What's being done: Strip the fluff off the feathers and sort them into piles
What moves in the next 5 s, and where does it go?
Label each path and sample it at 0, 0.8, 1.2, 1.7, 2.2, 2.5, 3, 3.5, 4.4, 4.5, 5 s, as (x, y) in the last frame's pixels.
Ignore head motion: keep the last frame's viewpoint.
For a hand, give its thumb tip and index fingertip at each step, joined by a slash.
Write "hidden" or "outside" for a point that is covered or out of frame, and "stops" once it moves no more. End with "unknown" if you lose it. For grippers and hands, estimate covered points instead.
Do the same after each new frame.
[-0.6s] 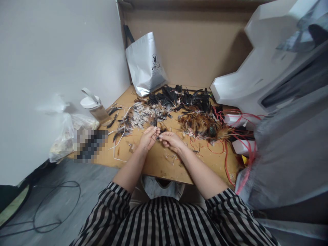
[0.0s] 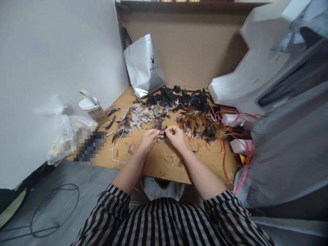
small bunch of dark feathers: (159, 127) (160, 129) (162, 129) (163, 128) (163, 129) (163, 129) (158, 127) (153, 126) (159, 127) stops

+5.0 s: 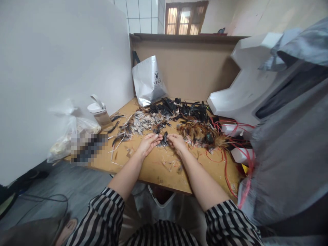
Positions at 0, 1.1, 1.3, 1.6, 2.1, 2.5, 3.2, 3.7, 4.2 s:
small dark feather: hidden hidden hidden hidden hidden (167, 138) (170, 136) (164, 132) hidden
left hand: (158, 136)/(158, 136) (160, 138)/(159, 137) (160, 137)/(160, 137) (161, 138)/(161, 138) (163, 140)/(163, 141) (156, 134)/(156, 135) (158, 136)/(158, 136) (161, 138)/(161, 138) (161, 138)/(160, 138)

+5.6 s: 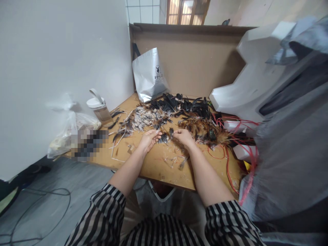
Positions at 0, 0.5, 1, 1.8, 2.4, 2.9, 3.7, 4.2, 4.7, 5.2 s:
right hand: (172, 135)/(173, 136) (167, 132)/(169, 132) (165, 133)/(166, 132) (165, 132)/(167, 135) (166, 131)/(167, 133) (164, 132)/(166, 135) (164, 132)/(166, 134) (161, 134)/(159, 134) (161, 138)/(158, 136) (171, 137)/(171, 139)

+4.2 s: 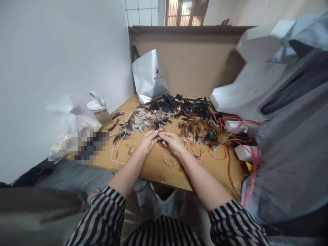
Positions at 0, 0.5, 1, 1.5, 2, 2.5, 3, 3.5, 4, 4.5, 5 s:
small bunch of dark feathers: (157, 126) (159, 128) (153, 126) (156, 127) (159, 129) (160, 130) (160, 130) (160, 130) (158, 130) (150, 125) (150, 125)
brown feather: hidden hidden (172, 142) (171, 139) (169, 132) (164, 133) (164, 132) (164, 133) (163, 130) hidden hidden
left hand: (158, 132)/(158, 133) (160, 133)/(161, 133) (154, 131)/(155, 129) (157, 133)/(158, 132) (159, 135)/(160, 134) (161, 137)/(162, 136) (161, 137)/(161, 136) (161, 137)/(162, 136) (159, 136)/(159, 136) (151, 131)/(150, 130) (152, 130)/(151, 130)
right hand: (161, 136)/(159, 136) (161, 139)/(158, 137) (171, 138)/(171, 140) (172, 140)/(173, 142) (171, 131)/(170, 132) (165, 134)/(164, 133) (166, 131)/(166, 133) (164, 134)/(164, 134) (165, 133)/(165, 132) (164, 143)/(161, 141) (165, 138)/(165, 139)

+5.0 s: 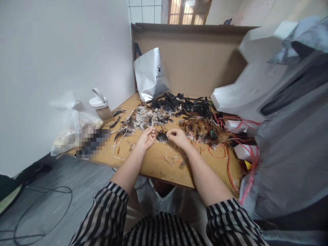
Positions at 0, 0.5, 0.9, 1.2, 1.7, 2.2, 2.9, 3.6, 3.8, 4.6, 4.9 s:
small bunch of dark feathers: (151, 123) (152, 123) (152, 123) (156, 125) (160, 127) (160, 126) (165, 128) (155, 122) (155, 122) (161, 126) (162, 127)
small dark feather: hidden (160, 138) (165, 129) (165, 126) (162, 127) hidden hidden hidden hidden hidden hidden
left hand: (153, 128)/(152, 128) (153, 128)/(153, 128) (154, 128)/(153, 128) (158, 131)/(158, 130) (161, 131)/(161, 133) (162, 131)/(162, 133) (165, 133)/(165, 135) (157, 128)/(157, 128) (156, 128)/(156, 128) (161, 132)/(161, 132) (163, 134)/(164, 134)
right hand: (167, 136)/(166, 137) (161, 141)/(162, 142) (169, 131)/(169, 134) (168, 129)/(166, 132) (163, 132)/(163, 137) (163, 132)/(163, 136) (165, 131)/(166, 133) (163, 137)/(163, 138) (163, 141)/(163, 141) (168, 131)/(170, 132) (167, 130)/(169, 133)

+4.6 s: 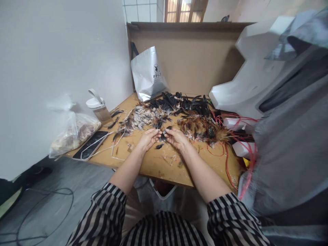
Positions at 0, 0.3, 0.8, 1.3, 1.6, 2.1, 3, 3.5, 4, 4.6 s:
small black feather: (159, 146) (159, 146) (159, 146) (159, 146) (159, 146) (159, 146) (158, 144) (165, 129) hidden hidden
left hand: (159, 132)/(159, 131) (161, 133)/(162, 133) (158, 133)/(159, 132) (160, 133)/(161, 133) (162, 134)/(163, 134) (164, 136)/(164, 137) (155, 129)/(156, 130) (161, 133)/(162, 133) (160, 133)/(160, 134) (162, 134)/(162, 136)
right hand: (166, 131)/(168, 131) (165, 130)/(167, 132) (165, 131)/(163, 129) (166, 129)/(168, 133) (165, 130)/(168, 134) (164, 131)/(166, 134) (159, 144)/(159, 146) (167, 128)/(167, 130) (166, 128)/(166, 131) (163, 130)/(165, 133)

